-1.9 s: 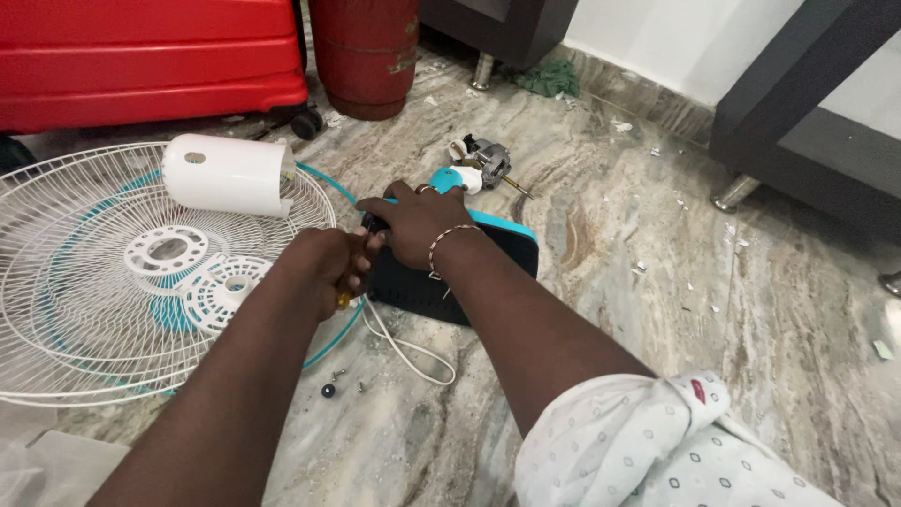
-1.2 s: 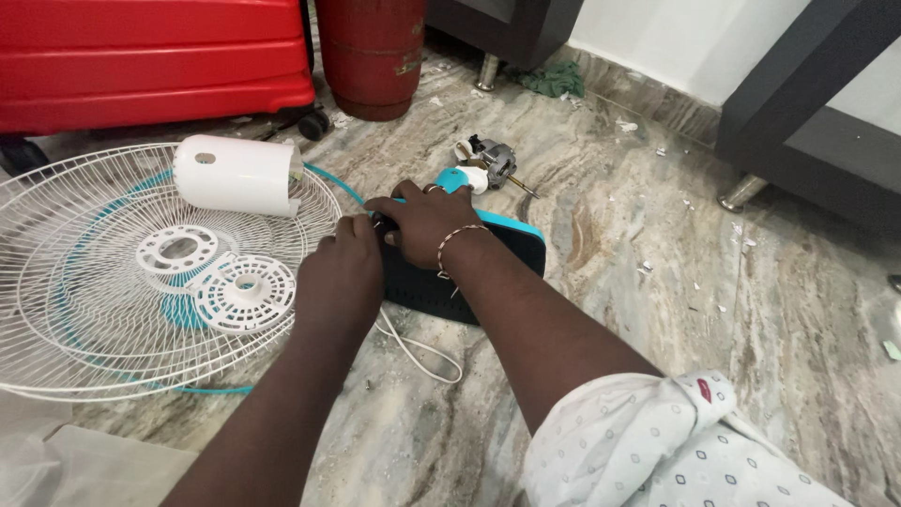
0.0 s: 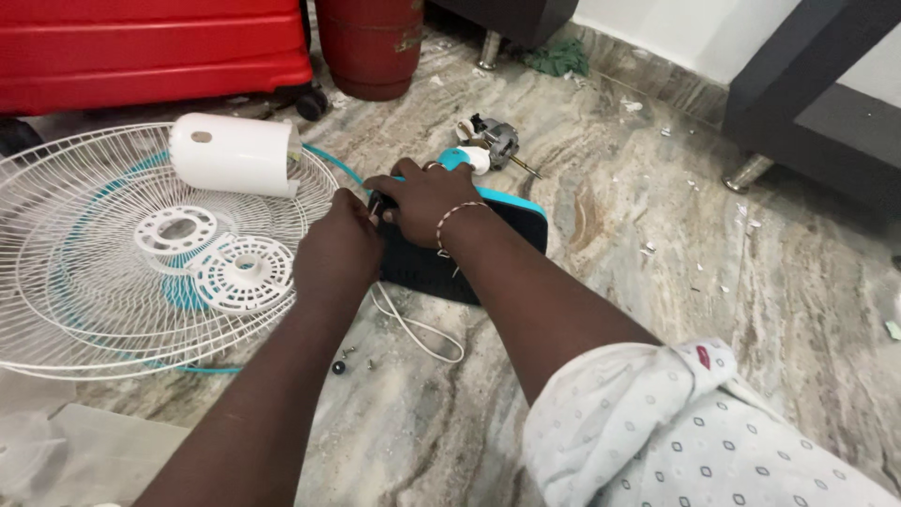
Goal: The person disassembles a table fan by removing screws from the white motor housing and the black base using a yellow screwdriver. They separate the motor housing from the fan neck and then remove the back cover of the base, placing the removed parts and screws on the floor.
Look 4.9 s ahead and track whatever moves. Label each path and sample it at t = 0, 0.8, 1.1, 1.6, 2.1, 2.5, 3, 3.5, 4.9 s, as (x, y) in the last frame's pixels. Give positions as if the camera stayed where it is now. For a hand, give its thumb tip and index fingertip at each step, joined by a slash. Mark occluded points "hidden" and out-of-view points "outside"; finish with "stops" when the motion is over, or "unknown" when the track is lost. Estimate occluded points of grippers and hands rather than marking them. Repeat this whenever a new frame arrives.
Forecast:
yellow screwdriver: (372, 214) (378, 214) (377, 215) (377, 216) (374, 216) (366, 240) (375, 209) (373, 214) (371, 222)
left hand: (369, 213)/(358, 212) (382, 221)/(382, 235) (377, 214)/(385, 234) (379, 220)/(364, 225) (376, 220)/(362, 226) (372, 214)/(376, 225) (377, 210)/(363, 212) (373, 215)/(379, 226) (372, 209)/(379, 216)
right hand: (388, 219)/(369, 184) (385, 227)/(366, 181) (384, 234)/(368, 182) (384, 231)/(366, 182) (384, 231)/(368, 183) (381, 231)/(369, 182) (385, 231)/(369, 182) (387, 227)/(368, 182) (380, 239)/(370, 182)

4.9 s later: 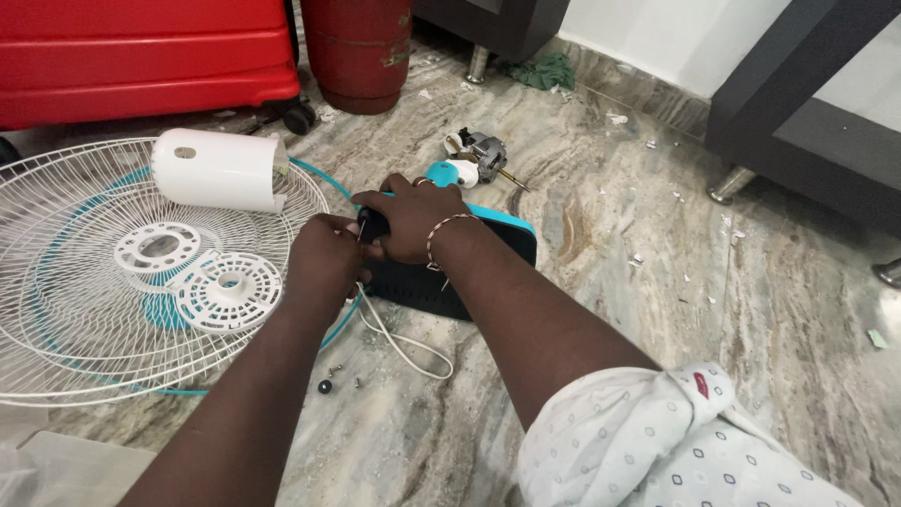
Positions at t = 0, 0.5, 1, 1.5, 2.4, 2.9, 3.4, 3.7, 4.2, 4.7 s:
yellow screwdriver: (358, 239) (348, 265) (338, 290) (328, 316) (326, 330) (325, 337) (314, 332) (317, 328) (322, 324) (359, 314)
small black rubber foot: (367, 215) (367, 215) (361, 215) (348, 246) (319, 320) (336, 350) (336, 351) (337, 347) (324, 357) (324, 357)
left hand: (358, 226)/(366, 233) (374, 218)/(348, 229) (373, 216)/(351, 230) (369, 210)/(366, 245) (321, 308)/(327, 321) (335, 350)/(324, 355) (337, 352)/(335, 347) (337, 346)/(335, 342) (337, 335)/(324, 335) (347, 288)/(356, 292)
right hand: (367, 257)/(356, 198) (385, 242)/(353, 198) (386, 251)/(354, 199) (383, 250)/(355, 194) (324, 310)/(321, 299) (350, 339)/(353, 341) (346, 348)/(348, 347) (348, 343)/(346, 344) (353, 349)/(349, 344) (356, 327)/(362, 312)

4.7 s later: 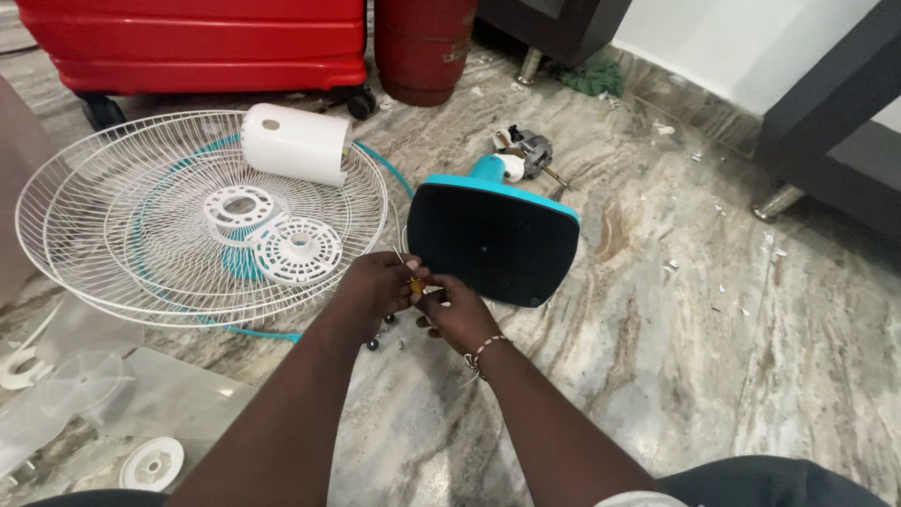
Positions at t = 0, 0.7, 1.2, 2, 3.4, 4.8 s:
black and turquoise fan base: (493, 241) (499, 240) (522, 247) (545, 184) (513, 94) (509, 109)
yellow screwdriver: (418, 286) (463, 271) (456, 249) (472, 206) (461, 35) (411, 30)
left hand: (411, 261)/(416, 266) (437, 246)/(410, 243) (445, 243)/(424, 249) (456, 192)/(467, 217) (376, 44)/(410, 42) (364, 46)/(410, 45)
right hand: (416, 297)/(419, 285) (465, 285)/(469, 274) (459, 266)/(462, 254) (475, 229)/(477, 216) (404, 20)/(422, 27) (361, 28)/(387, 50)

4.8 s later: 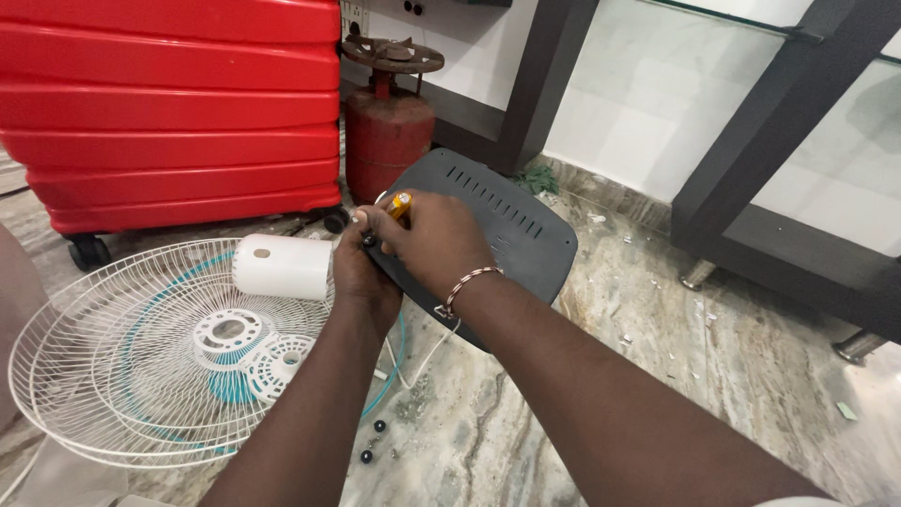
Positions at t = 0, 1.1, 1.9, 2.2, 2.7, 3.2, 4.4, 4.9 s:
black and turquoise fan base: (472, 246) (473, 252) (479, 260) (479, 261) (470, 258) (476, 264) (480, 279) (486, 286)
yellow screwdriver: (398, 208) (408, 212) (421, 217) (413, 212) (389, 213) hidden (389, 240) (402, 231)
left hand: (356, 210)/(390, 204) (363, 230)/(393, 217) (367, 228)/(391, 225) (370, 232)/(391, 234) (358, 239)/(380, 226) (368, 237)/(387, 229) (372, 251)/(396, 239) (387, 239)/(407, 211)
right hand: (365, 213)/(380, 220) (381, 221)/(390, 220) (393, 221)/(399, 229) (391, 216)/(400, 235) (364, 231)/(380, 234) (396, 259)/(368, 245) (383, 267)/(376, 257) (385, 260)/(390, 240)

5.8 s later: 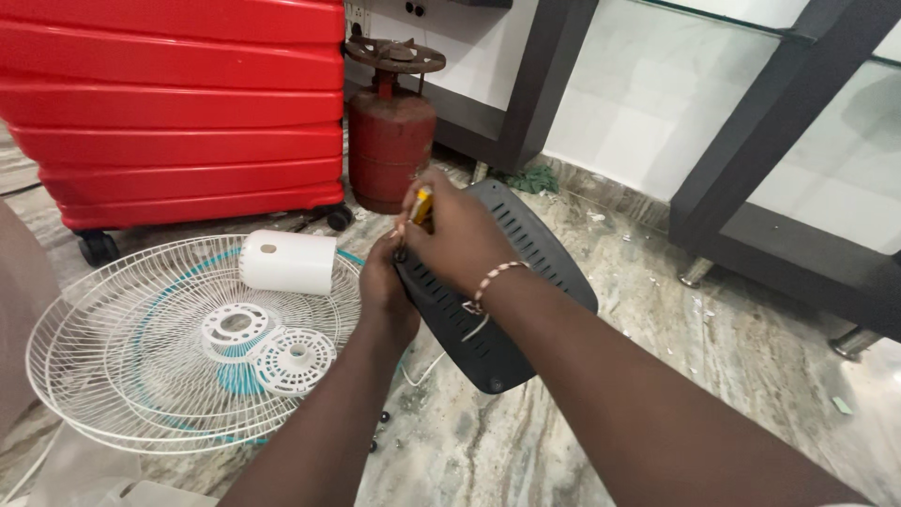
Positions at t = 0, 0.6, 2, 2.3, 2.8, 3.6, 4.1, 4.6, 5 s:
black and turquoise fan base: (496, 284) (494, 285) (486, 283) (483, 282) (477, 276) stops
yellow screwdriver: (420, 210) (426, 208) (381, 217) (380, 212) (380, 223) (368, 223) (350, 229) (354, 219) (375, 220)
left hand: (395, 233)/(412, 222) (392, 230)/(413, 220) (378, 238)/(401, 230) (376, 234)/(399, 225) (371, 240)/(396, 227) (362, 243)/(388, 228) (370, 234)/(385, 221) (361, 232)/(391, 221) (373, 240)/(398, 229)
right hand: (401, 229)/(416, 204) (409, 221)/(430, 202) (380, 238)/(377, 212) (366, 224)/(383, 212) (382, 232)/(369, 198) (366, 222)/(352, 200) (343, 239)/(320, 211) (349, 227)/(327, 199) (368, 215)/(357, 189)

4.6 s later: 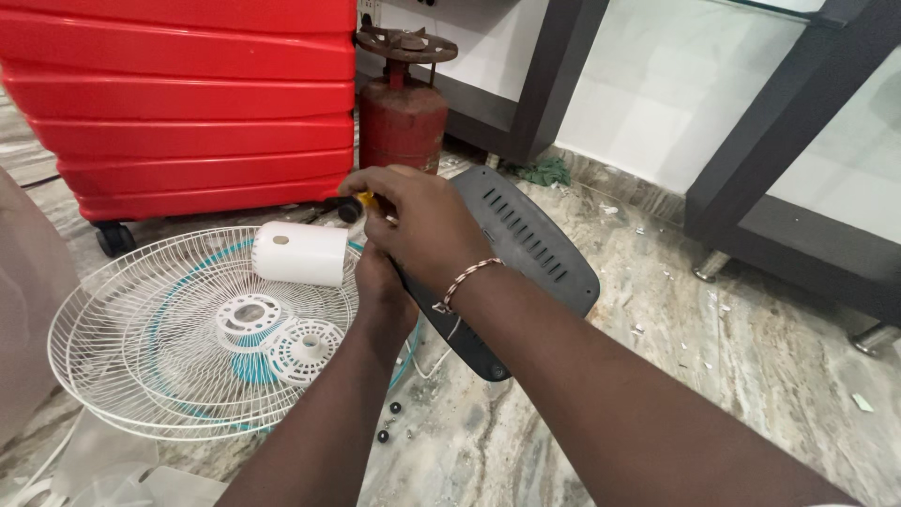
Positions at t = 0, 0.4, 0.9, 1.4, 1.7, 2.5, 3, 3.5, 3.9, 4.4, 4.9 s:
black and turquoise fan base: (494, 270) (491, 270) (494, 272) (492, 268) (488, 264) (477, 261) (477, 257) (473, 250) (467, 246) stops
yellow screwdriver: (372, 206) (392, 207) (403, 199) (398, 198) (384, 204) (363, 208) (359, 219) (339, 223) (319, 230) stops
left hand: (375, 221)/(405, 209) (387, 228)/(412, 218) (386, 227)/(413, 220) (386, 224)/(411, 211) (380, 228)/(406, 217) (370, 229)/(395, 214) (357, 225)/(382, 211) (363, 225)/(384, 201) (355, 217)/(376, 197) (325, 235)/(337, 210) (342, 217)/(368, 197)
right hand: (367, 214)/(345, 186) (386, 202)/(375, 175) (397, 199)/(387, 174) (391, 205)/(386, 170) (376, 216)/(368, 179) (361, 218)/(348, 188) (352, 232)/(337, 197) (324, 235)/(315, 206) (312, 244)/(296, 212) (315, 239)/(294, 214) (316, 237)/(292, 208)

